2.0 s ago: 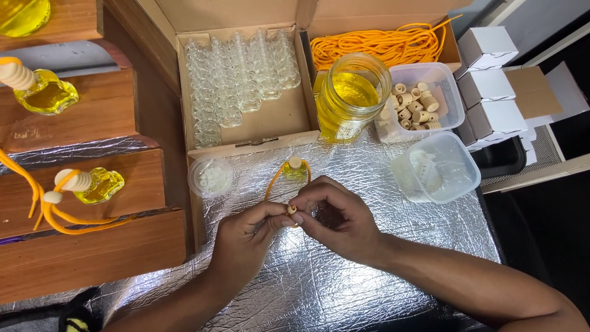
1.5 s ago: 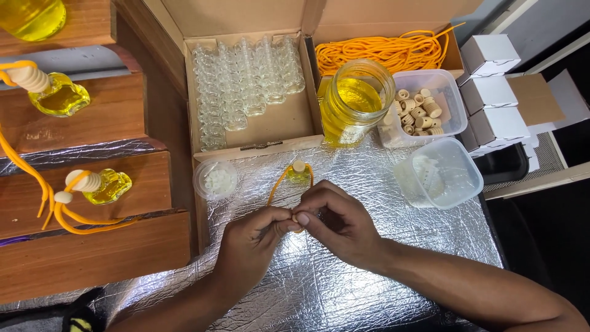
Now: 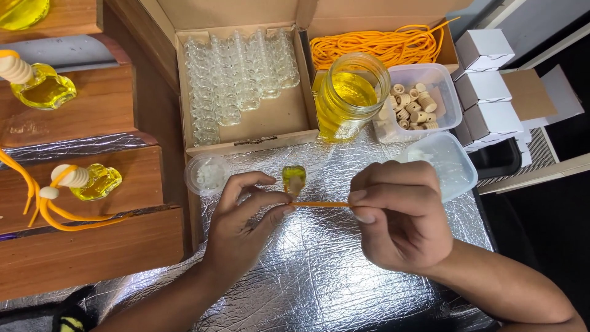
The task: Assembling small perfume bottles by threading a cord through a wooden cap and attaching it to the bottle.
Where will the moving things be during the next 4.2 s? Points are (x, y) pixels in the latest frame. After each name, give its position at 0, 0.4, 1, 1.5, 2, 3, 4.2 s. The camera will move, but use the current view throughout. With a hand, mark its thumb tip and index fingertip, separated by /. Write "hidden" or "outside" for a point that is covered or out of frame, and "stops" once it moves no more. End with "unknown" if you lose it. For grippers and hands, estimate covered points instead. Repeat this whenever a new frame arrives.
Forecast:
small yellow perfume bottle with wooden cap: (294, 179) (291, 182) (286, 188) (290, 194) (286, 201) (284, 204) (288, 185)
orange cord: (321, 204) (304, 223) (297, 221) (317, 240) (322, 245) (282, 232) (250, 208)
left hand: (287, 212)/(289, 198) (282, 209)/(286, 197) (278, 212)/(282, 202) (284, 212)/(284, 201) (284, 206)/(291, 192) (280, 205)/(280, 195) (270, 198)/(267, 186)
right hand: (359, 206)/(360, 195) (322, 183)/(301, 168) (291, 206)/(284, 173) (292, 230)/(285, 220) (300, 228)/(284, 229) (286, 211)/(274, 198) (291, 194)/(285, 177)

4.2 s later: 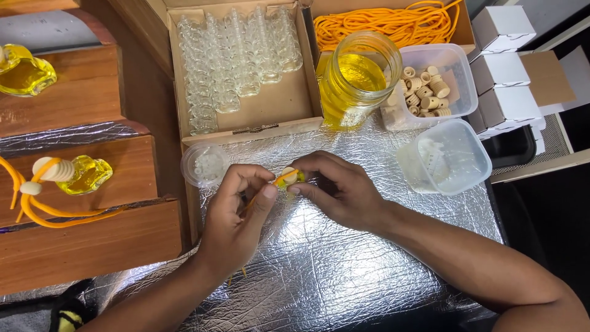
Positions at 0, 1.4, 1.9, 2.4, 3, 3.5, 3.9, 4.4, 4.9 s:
small yellow perfume bottle with wooden cap: (291, 178) (293, 180) (290, 187) (289, 184) (295, 183) (290, 181) (289, 189) (293, 182) (291, 191)
orange cord: (251, 202) (250, 204) (255, 200) (253, 189) (253, 193) (258, 188) (258, 191) (251, 198) (257, 199)
left hand: (272, 191)/(269, 178) (275, 191)/(280, 187) (277, 190)/(284, 183) (272, 183)/(277, 182) (270, 185)/(278, 179) (277, 187)/(278, 170) (282, 190)/(281, 178) (277, 185)/(279, 180) (274, 195)/(275, 198)
right hand: (294, 187)/(288, 170) (297, 188)/(289, 173) (301, 177)/(289, 174) (293, 190)/(286, 169) (297, 187)/(294, 173) (297, 182)/(291, 173) (295, 184)/(289, 186) (294, 192)/(284, 174) (291, 200)/(284, 182)

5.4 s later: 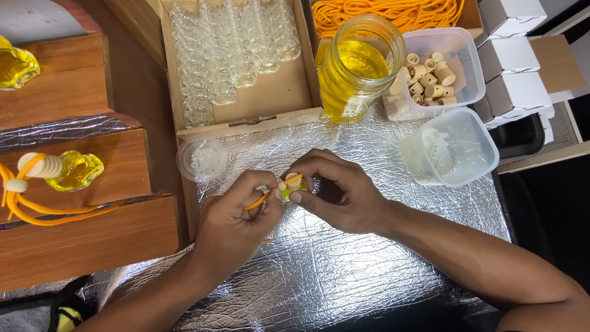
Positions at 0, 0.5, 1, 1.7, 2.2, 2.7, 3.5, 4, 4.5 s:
small yellow perfume bottle with wooden cap: (294, 185) (294, 187) (292, 170) (305, 139) (295, 136) (288, 134) stops
orange cord: (256, 202) (252, 201) (249, 186) (242, 171) (237, 169) (230, 166) stops
small wooden bead: (282, 185) (281, 185) (281, 167) (295, 137) (284, 137) (277, 132) stops
left hand: (281, 202)/(278, 199) (279, 199)/(282, 198) (266, 186)/(273, 178) (277, 216)/(300, 216) (289, 207)/(302, 180) (290, 199)/(283, 151) (290, 199)/(281, 151) (290, 198)/(281, 151) (294, 198)/(287, 168)
right hand: (292, 199)/(287, 177) (292, 200)/(286, 178) (293, 180)/(288, 160) (305, 151)/(305, 129) (304, 154)/(305, 134) (302, 157)/(298, 145) (293, 174)/(284, 147) (292, 173)/(288, 153) (291, 175)/(288, 166)

